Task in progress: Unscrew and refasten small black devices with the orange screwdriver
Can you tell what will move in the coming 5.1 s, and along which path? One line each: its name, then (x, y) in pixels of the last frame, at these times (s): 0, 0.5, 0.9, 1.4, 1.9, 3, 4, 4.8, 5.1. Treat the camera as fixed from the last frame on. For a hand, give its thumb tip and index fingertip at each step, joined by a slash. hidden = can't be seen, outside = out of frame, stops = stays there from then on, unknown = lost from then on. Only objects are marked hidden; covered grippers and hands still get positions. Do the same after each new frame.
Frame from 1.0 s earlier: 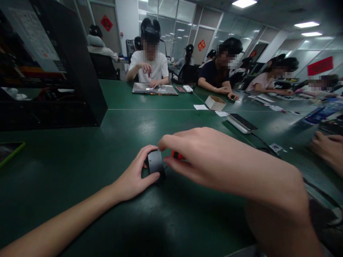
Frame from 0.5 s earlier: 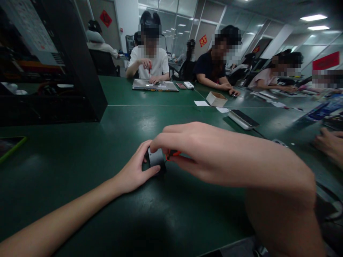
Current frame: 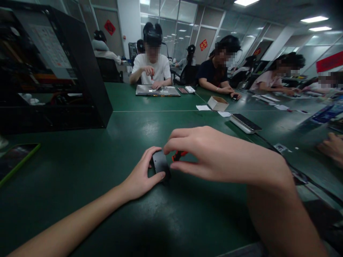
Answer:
orange and black screwdriver: (178, 155) (171, 147) (175, 147) (180, 154) (181, 152) (168, 150) (167, 150) (169, 147) (173, 146)
right hand: (174, 161)/(171, 160) (168, 152)/(162, 154) (170, 152)/(158, 150) (176, 159)/(165, 157) (174, 156)/(167, 155) (169, 152)/(163, 154) (163, 151)/(153, 144) (170, 149)/(150, 138) (173, 149)/(162, 140)

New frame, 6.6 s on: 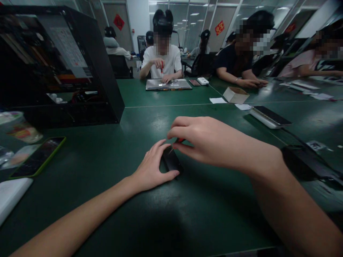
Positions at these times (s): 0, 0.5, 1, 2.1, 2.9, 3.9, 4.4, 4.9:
orange and black screwdriver: (180, 141) (199, 160) (200, 176) (202, 165) (196, 170) hidden hidden hidden
black device body with green circuit board: (171, 163) (169, 168) (168, 175) stops
black plastic device cover: (172, 161) (170, 166) (168, 173) stops
left hand: (178, 173)/(172, 145) (174, 183)/(173, 156) (176, 191)/(173, 166) (176, 190)/(173, 166) (178, 187)/(172, 167) (177, 190)/(173, 167) stops
right hand: (178, 143)/(175, 144) (201, 163)/(200, 168) (208, 176)/(206, 184) (201, 171)/(200, 179) (202, 168)/(201, 175) unknown

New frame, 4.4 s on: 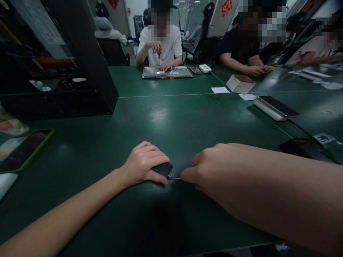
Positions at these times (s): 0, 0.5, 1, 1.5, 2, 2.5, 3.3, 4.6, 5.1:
orange and black screwdriver: hidden hidden (175, 183) (171, 180) (183, 175) (179, 170) (179, 158) (182, 158) (183, 153)
left hand: (171, 187)/(168, 162) (172, 187)/(168, 162) (172, 185)/(168, 160) (172, 182)/(167, 158) (172, 183)/(167, 158) (173, 179)/(169, 159) (173, 178)/(169, 158) (164, 189)/(168, 153) (160, 179)/(165, 159)

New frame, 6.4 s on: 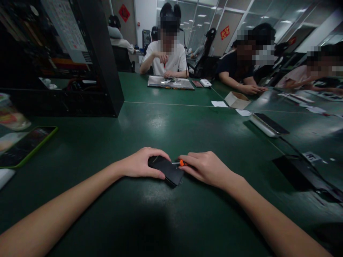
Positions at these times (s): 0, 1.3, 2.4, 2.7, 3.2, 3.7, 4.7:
orange and black screwdriver: (182, 163) (184, 158) (185, 149) (192, 168) stops
black device body with green circuit board: (167, 173) (169, 167) (169, 167) (170, 164) (172, 164) (173, 169) (176, 174)
black plastic device cover: (167, 169) (169, 163) (170, 162) (169, 160) (171, 159) (171, 164) (172, 163)
left hand: (165, 179)/(171, 162) (162, 168)/(166, 155) (165, 168)/(166, 154) (169, 168)/(169, 155) (168, 167)/(169, 155) (168, 171)/(169, 159) (168, 167)/(168, 161)
right hand: (181, 168)/(178, 162) (185, 161)/(178, 154) (188, 154)/(184, 150) (176, 171)/(173, 156) (178, 170)/(176, 157) (179, 174)/(176, 161) (182, 170)/(178, 161)

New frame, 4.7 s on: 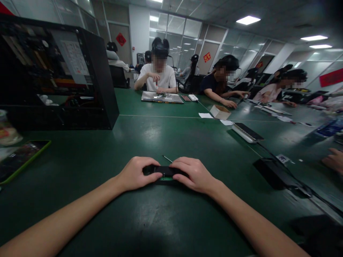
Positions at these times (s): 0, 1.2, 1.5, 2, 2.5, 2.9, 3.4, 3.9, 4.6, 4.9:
orange and black screwdriver: (168, 159) (168, 159) (168, 159) (168, 159) (168, 159) (168, 159) (168, 159) (172, 180) (158, 195) (148, 202)
black device body with green circuit board: (166, 179) (165, 176) (215, 130) (248, 142) (245, 147) stops
black plastic device cover: (164, 171) (155, 161) (158, 161) (160, 167) (158, 170) (162, 166) (182, 143) (249, 144) stops
left hand: (161, 175)/(161, 169) (153, 160)/(155, 150) (156, 164)/(156, 156) (157, 170)/(161, 161) (155, 168)/(160, 164) (159, 166)/(159, 164) (161, 167)/(165, 164) (162, 174)/(167, 177) stops
right hand: (172, 176)/(169, 169) (167, 185)/(163, 167) (212, 136)/(217, 126) (248, 144)/(253, 144) (243, 143)/(247, 147) (185, 154)/(178, 144) (195, 149)/(187, 142) (248, 144)/(252, 145) (248, 144)/(246, 142) (257, 144)/(253, 143)

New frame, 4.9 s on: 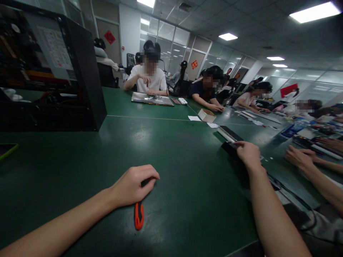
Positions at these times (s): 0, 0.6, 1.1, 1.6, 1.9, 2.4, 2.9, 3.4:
orange and black screwdriver: (139, 208) (135, 197) (152, 164) (160, 169) (161, 173) (179, 163) (183, 157) (178, 158)
small black device with mounting tab: hidden hidden (160, 164) (162, 182) (160, 191) (152, 186) (152, 184) (154, 180)
left hand: (153, 179)/(159, 182) (149, 180)/(139, 182) (146, 167)/(148, 164) (151, 177)/(157, 167) (149, 172)/(153, 163) (156, 195)/(160, 167) (151, 208)/(159, 165) (155, 197)/(157, 161)

